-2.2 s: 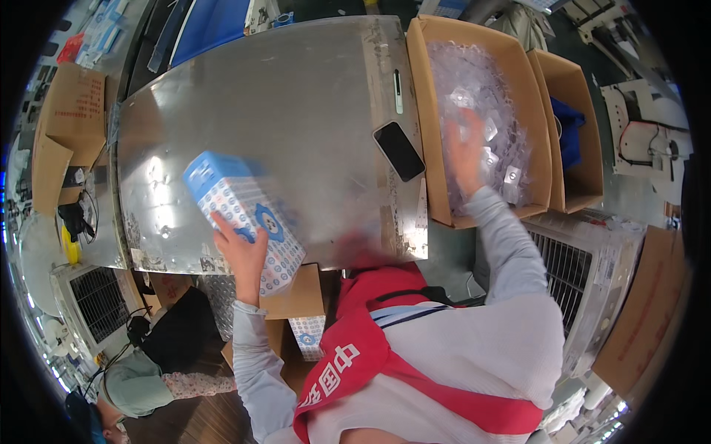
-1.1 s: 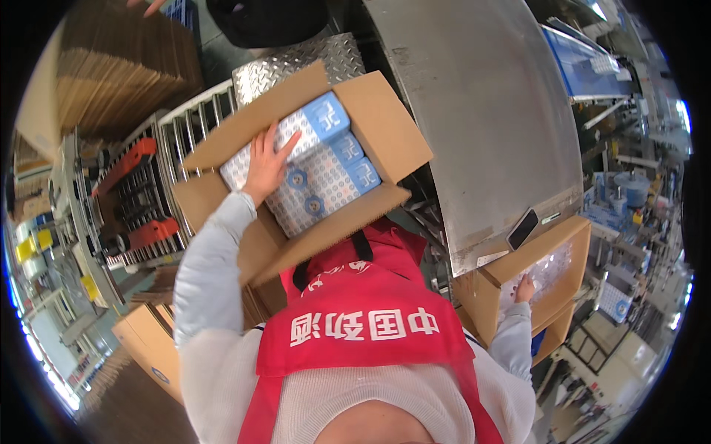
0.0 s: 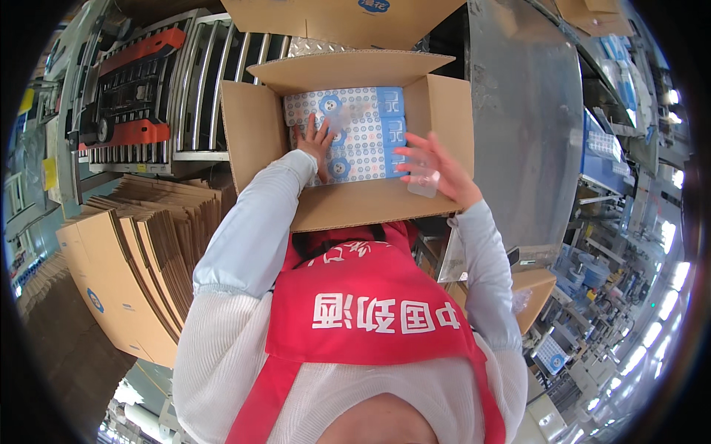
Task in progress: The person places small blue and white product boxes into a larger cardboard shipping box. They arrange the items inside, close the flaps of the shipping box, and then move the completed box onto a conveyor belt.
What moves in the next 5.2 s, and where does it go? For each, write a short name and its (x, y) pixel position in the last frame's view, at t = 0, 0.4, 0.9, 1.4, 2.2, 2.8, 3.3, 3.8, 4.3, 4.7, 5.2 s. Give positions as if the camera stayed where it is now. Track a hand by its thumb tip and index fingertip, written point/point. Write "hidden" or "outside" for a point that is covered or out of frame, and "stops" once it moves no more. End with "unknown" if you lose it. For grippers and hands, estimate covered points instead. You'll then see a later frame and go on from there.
blue and white product pack: (603, 144) (603, 144) (603, 144) (639, 164) (566, 140) (583, 149) (566, 151) (569, 156) (559, 147) (555, 143) (548, 139)
blue and white product pack: hidden hidden (619, 159) (619, 159) (619, 159) (576, 127) (547, 151) (541, 155) stops
blue and white product pack: hidden hidden hidden (665, 209) (665, 209) (665, 209) (665, 209) (665, 209) (665, 209) (611, 142) (594, 154)
left hand: (323, 185)/(332, 131) (325, 187)/(337, 130) (314, 186)/(322, 135) (357, 165)/(343, 159) (523, 143)/(544, 116) (529, 145)/(548, 120) (524, 149)/(531, 122) (529, 149)/(539, 128) (526, 146)/(538, 131) (525, 148)/(538, 132) (532, 156)/(528, 108)
right hand: (434, 133)/(406, 135) (434, 167)/(428, 145) (526, 310)/(527, 316) (560, 122)/(571, 107) (545, 83)/(544, 83) (573, 108)/(576, 108) (524, 173)/(543, 160) (521, 178)/(537, 170) (531, 158)/(546, 152) (567, 92)/(578, 89) (557, 152)/(564, 145)

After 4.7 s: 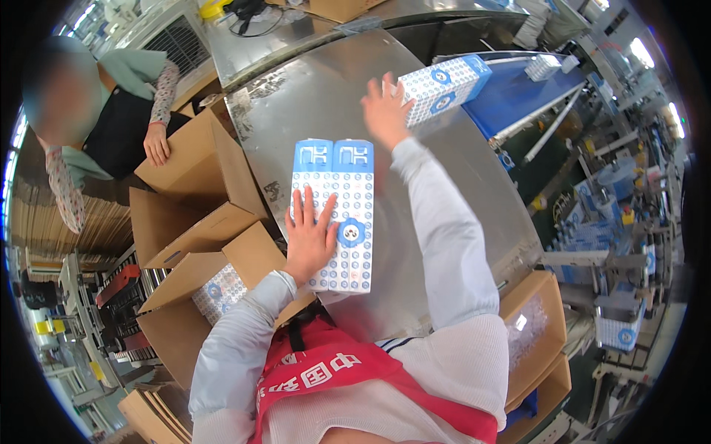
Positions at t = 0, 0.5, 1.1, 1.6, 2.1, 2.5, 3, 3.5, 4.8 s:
cardboard shipping box: (211, 300) (211, 300) (211, 300) (211, 300) (211, 300) (211, 300) (211, 300) (194, 339) (185, 322)
blue and white product pack: (312, 213) (313, 217) (336, 249) (293, 220) (173, 309) (202, 290) (190, 308) (184, 313) hidden
blue and white product pack: (352, 216) (353, 217) (379, 255) (373, 226) (186, 339) (212, 319) (198, 336) (198, 336) hidden
blue and white product pack: (442, 87) (409, 143) (422, 242) (430, 254) (150, 381) (206, 359) (199, 367) (211, 360) hidden
left hand: (334, 225)/(333, 198) (337, 231)/(300, 191) (344, 242)/(341, 236) (285, 296)/(294, 263) (164, 317)/(162, 306) (211, 325)/(201, 300) (209, 338)/(195, 314) (163, 345)/(141, 331) (167, 301)/(161, 286)
right hand: (365, 101)/(375, 82) (398, 177)/(405, 158) (420, 265)/(417, 263) (401, 306)/(406, 277) (273, 313)/(278, 300) (235, 321)/(253, 313) (215, 347)/(221, 320) (248, 308)/(243, 292) (243, 293)/(246, 284)

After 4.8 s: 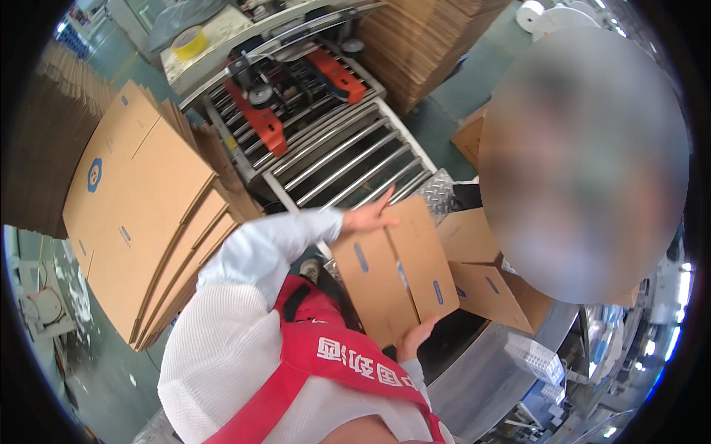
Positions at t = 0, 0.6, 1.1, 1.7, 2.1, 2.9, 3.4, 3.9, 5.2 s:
cardboard shipping box: (394, 270) (324, 90) (291, 86) (291, 86) (291, 86) hidden hidden hidden hidden
cardboard shipping box: (131, 205) (131, 205) (131, 205) (115, 239) (114, 399) (458, 359) (457, 358) (452, 370) (426, 320)
left hand: (396, 223)/(394, 190) (334, 101)/(336, 79) (339, 191)/(350, 169) (191, 250)/(188, 224) outside (365, 192)/(374, 190) (395, 235)/(355, 165) (413, 398)/(411, 341) (390, 258)/(395, 233)
right hand: (437, 317)/(431, 304) (385, 133)/(392, 136) (348, 230)/(342, 237) (411, 323)/(406, 324) (419, 334)/(421, 326) (491, 396)/(508, 397) (485, 393)/(515, 394) (485, 337)/(520, 331) (352, 329)/(369, 299)

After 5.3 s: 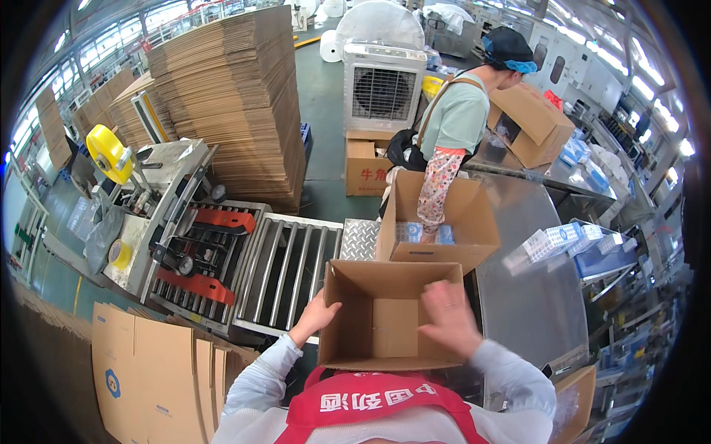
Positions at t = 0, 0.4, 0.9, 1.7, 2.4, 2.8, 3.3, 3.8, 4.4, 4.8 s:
cardboard shipping box: (391, 315) (400, 314) (408, 318) (402, 314) (424, 305) (428, 304) (424, 310) (434, 313) (416, 315) (404, 320)
left hand: (342, 304)/(335, 288) (334, 306)/(317, 281) (359, 314)/(342, 292) (357, 318)/(344, 293) (381, 314)/(366, 296) (388, 317)/(372, 300) (379, 317)/(361, 300) (392, 319)/(374, 301) (368, 316)/(353, 296) (384, 329)/(373, 302)
right hand: (422, 330)/(430, 294) (442, 319)/(447, 320) (452, 321)/(458, 324) (456, 307)/(458, 308) (478, 299)/(484, 280) (479, 298)/(483, 279) (474, 300)/(479, 280) (483, 305)/(490, 286) (470, 306)/(477, 288) (517, 270)/(517, 258)

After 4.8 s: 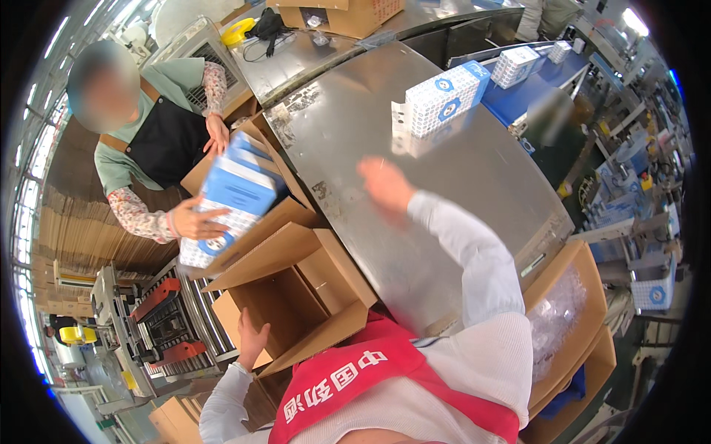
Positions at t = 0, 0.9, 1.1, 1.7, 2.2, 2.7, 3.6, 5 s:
cardboard shipping box: (294, 297) (275, 303) stops
blue and white product pack: (444, 98) (406, 161) (394, 174) (368, 195) (279, 323) (317, 323) (293, 322) (293, 322)
blue and white product pack: (514, 65) (514, 65) (514, 65) (401, 116) (249, 216) (295, 301) stops
blue and white product pack: (559, 51) (559, 51) (559, 51) (559, 51) (559, 51) (559, 51) (456, 167) (235, 284)
left hand: (268, 325)/(247, 307) (388, 216)/(373, 178) (388, 194)/(356, 158) (337, 270)/(298, 222) (290, 336)/(288, 303) (318, 335)/(305, 320) (390, 211)/(372, 172) (269, 297)/(273, 272)
right hand: (373, 184)/(365, 169) (401, 133)/(407, 123) (400, 133)/(390, 145) (392, 146)/(368, 104) (320, 211)/(310, 174) (318, 305)/(296, 285) (475, 216)/(484, 198) (535, 344)/(537, 335)

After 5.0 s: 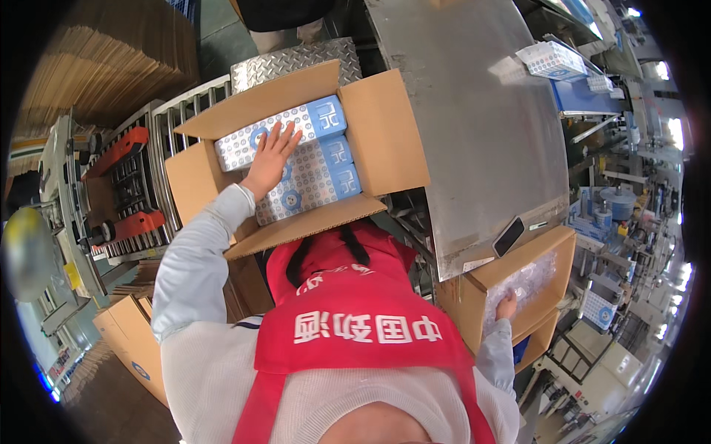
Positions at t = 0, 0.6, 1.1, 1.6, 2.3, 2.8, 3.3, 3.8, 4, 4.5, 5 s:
blue and white product pack: (281, 133) (289, 152) stops
bunch of clear plastic pieces: (511, 292) (427, 188) (365, 162) hidden hidden hidden hidden hidden hidden hidden hidden
blue and white product pack: (552, 60) (552, 60) (552, 60) (552, 60) (523, 58) (473, 75) (459, 84) (455, 106) (453, 107) (454, 110) (440, 124)
blue and white product pack: (600, 83) (600, 83) (600, 83) (600, 83) (600, 83) (569, 64) (520, 81) (489, 118) (481, 121) (480, 122) (468, 141)
blue and white product pack: hidden hidden hidden hidden (620, 91) (620, 91) (620, 91) (620, 91) (620, 91) (545, 79) (525, 143)
left hand: (280, 163)/(301, 133) (300, 206)/(300, 159) (286, 223)/(292, 180) (286, 224)/(291, 182) (392, 151)/(405, 141) (467, 102)/(477, 69) (458, 111)/(457, 74) (465, 133)/(465, 99) (468, 137)/(471, 105) (472, 137)/(441, 87) (459, 122)/(440, 121)
right hand: (505, 294)/(508, 287) (444, 191)/(432, 167) (367, 159)/(363, 148) (522, 289)/(522, 296) (514, 52)/(510, 26) (516, 38)/(530, 28) (488, 83)/(491, 78) (478, 144)/(482, 119) (481, 73)/(490, 52) (509, 89)/(517, 77) (504, 154)/(490, 151)

